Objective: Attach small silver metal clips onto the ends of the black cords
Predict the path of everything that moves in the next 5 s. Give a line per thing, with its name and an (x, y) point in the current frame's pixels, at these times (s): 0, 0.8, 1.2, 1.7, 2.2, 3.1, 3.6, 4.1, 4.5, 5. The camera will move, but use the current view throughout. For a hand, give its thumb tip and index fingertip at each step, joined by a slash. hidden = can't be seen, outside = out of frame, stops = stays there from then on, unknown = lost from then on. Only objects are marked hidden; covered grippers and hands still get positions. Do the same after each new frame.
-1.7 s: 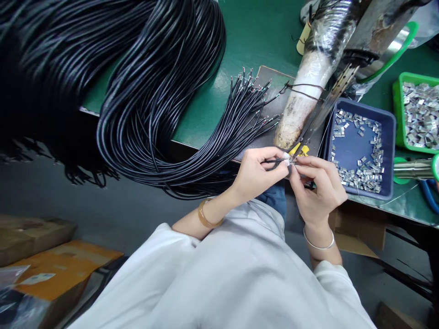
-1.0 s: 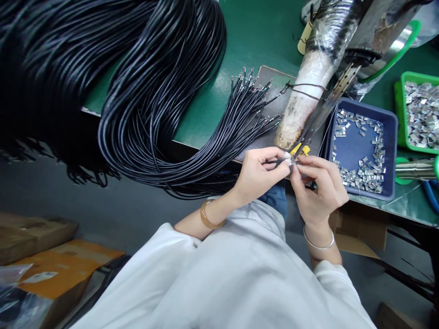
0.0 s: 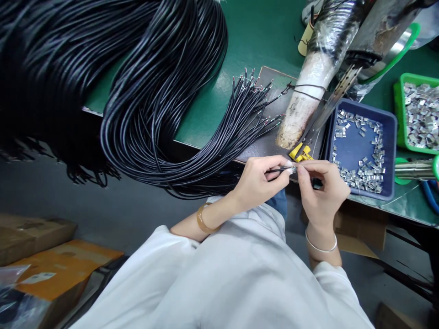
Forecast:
black cord: (276, 170) (271, 170) (272, 169) (272, 167) (272, 167) (269, 176) (270, 177) (275, 178) (273, 178) (273, 170)
thin silver solder wire: (326, 137) (325, 139) (326, 139) (326, 136) (326, 135) (329, 149) (325, 150) (327, 143) stops
left hand: (292, 172)/(293, 172) (291, 168)/(291, 171) (292, 166)/(290, 168) (291, 163)/(290, 168) (292, 163)/(290, 166) (284, 178)/(288, 186) (282, 179)/(292, 178) (288, 182)/(292, 177) (287, 177)/(291, 176) (292, 166)/(291, 172)
right hand: (301, 169)/(303, 170) (295, 171)/(296, 172) (294, 170)/(297, 173) (295, 167)/(297, 168) (293, 172)/(298, 176) (304, 182)/(306, 179) (286, 183)/(285, 179) (302, 172)/(304, 168) (302, 171)/(300, 172) (299, 172)/(302, 173)

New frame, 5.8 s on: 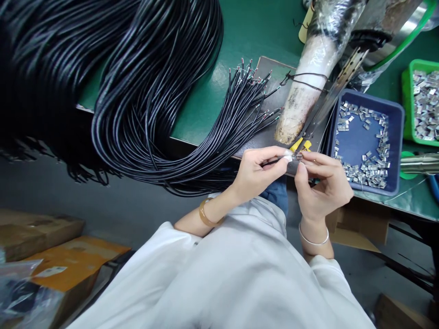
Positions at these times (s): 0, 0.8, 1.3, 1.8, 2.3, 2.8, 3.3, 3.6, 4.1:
black cord: (272, 161) (273, 191) hidden hidden hidden hidden hidden hidden hidden
black cord: hidden hidden (257, 122) (239, 112) (269, 170) (272, 172) (275, 172) (283, 174) (269, 164)
small silver metal clip: (296, 156) (286, 193) hidden hidden hidden hidden hidden hidden hidden
small silver metal clip: hidden hidden hidden (350, 152) (319, 163) (296, 167) (296, 167) (297, 168) (290, 162)
thin silver solder wire: (326, 130) (347, 112) (357, 104) (372, 114) hidden hidden hidden hidden (330, 135)
left hand: (289, 158)/(293, 160) (278, 195)/(277, 201) (255, 138)/(259, 131) (240, 112)/(243, 108) (291, 175)/(283, 178) (296, 175)/(294, 175) (293, 173)/(294, 174) (289, 175)/(291, 178) (291, 169)/(287, 166)

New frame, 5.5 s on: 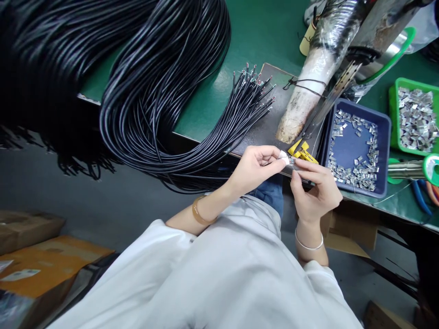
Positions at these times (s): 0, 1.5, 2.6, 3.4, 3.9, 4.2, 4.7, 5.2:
right hand: (293, 172)/(296, 174) (297, 165)/(299, 165) (300, 163)/(304, 165) (295, 163)/(296, 164) (295, 161)/(297, 161) (295, 164)/(299, 167) (298, 166)/(301, 166) (296, 176)/(299, 172)

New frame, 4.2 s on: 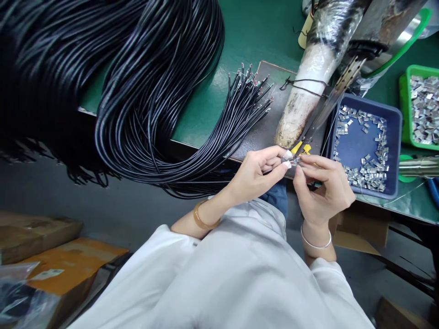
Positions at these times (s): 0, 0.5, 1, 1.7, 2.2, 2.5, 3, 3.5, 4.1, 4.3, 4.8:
black cord: (273, 165) (274, 170) (271, 172) (274, 173) (270, 165) (271, 164) (271, 164) (250, 181) hidden hidden hidden
black cord: hidden hidden hidden hidden hidden hidden hidden hidden (264, 136) (263, 131) (271, 175)
small silver metal clip: hidden hidden hidden hidden hidden hidden hidden hidden hidden (358, 162) (324, 166)
thin silver solder wire: (328, 133) (329, 137) (333, 146) (333, 146) (325, 137) (325, 136) (324, 137) (369, 138) (378, 121) (381, 119) hidden
left hand: (292, 165)/(289, 165) (294, 173)/(291, 173) (289, 175)/(292, 178) (283, 172)/(292, 167) (291, 165)/(290, 165) (292, 164)/(291, 164) (293, 166)/(290, 167) (267, 183)/(267, 179) (260, 143)/(263, 137) (256, 133)/(261, 132) (290, 178)/(289, 176)
right hand: (296, 169)/(300, 172) (300, 170)/(302, 170) (297, 181)/(300, 177) (327, 178)/(340, 174) (295, 171)/(300, 171) (296, 168)/(299, 169) (296, 173)/(301, 175) (372, 177)/(379, 176) (356, 165)/(364, 166) (358, 164)/(366, 165) (332, 174)/(339, 176)

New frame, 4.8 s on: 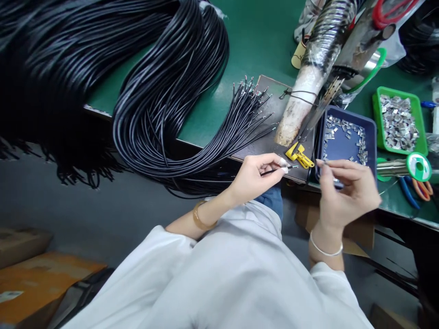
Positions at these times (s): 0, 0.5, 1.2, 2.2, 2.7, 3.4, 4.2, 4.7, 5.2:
black cord: (272, 171) (272, 171) (272, 175) (272, 167) (271, 163) (273, 156) (272, 159) (272, 164) (271, 168)
small silver metal clip: (317, 163) (292, 166) (293, 175) (294, 166) (291, 162) (292, 156) (291, 158) (292, 163) (292, 168)
left hand: (289, 172)/(288, 171) (294, 173)/(289, 174) (292, 181)/(289, 180) (293, 172)/(288, 172) (291, 166)/(289, 168) (293, 158)/(290, 159) (290, 162)/(288, 161) (289, 166)/(290, 168) (293, 173)/(289, 175)
right hand: (324, 169)/(330, 171) (295, 170)/(295, 169) (296, 174)/(296, 173) (300, 175)/(303, 176) (293, 173)/(296, 176) (294, 167)/(296, 167) (293, 169)/(296, 170) (298, 170)/(301, 170) unknown

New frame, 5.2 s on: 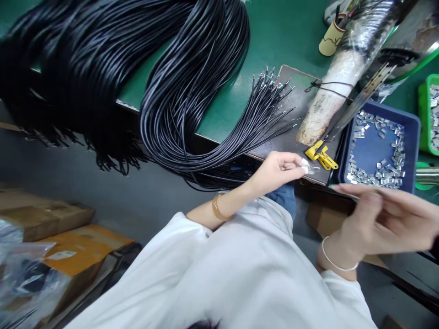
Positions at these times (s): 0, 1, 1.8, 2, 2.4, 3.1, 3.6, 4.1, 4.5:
black cord: (289, 168) (293, 159) (292, 158) (293, 157) (290, 159) (290, 165) (290, 163) (291, 163) (294, 173)
small silver metal clip: (313, 169) (315, 159) (315, 157) (316, 156) (312, 159) (315, 163) (314, 161) (313, 162) (314, 170)
left hand: (313, 175)/(309, 177) (316, 162)/(311, 162) (315, 161)/(310, 162) (317, 160)/(312, 162) (313, 161)/(307, 163) (314, 169)/(312, 171) (311, 162)/(307, 166) (312, 162)/(307, 167) (309, 176)/(306, 175)

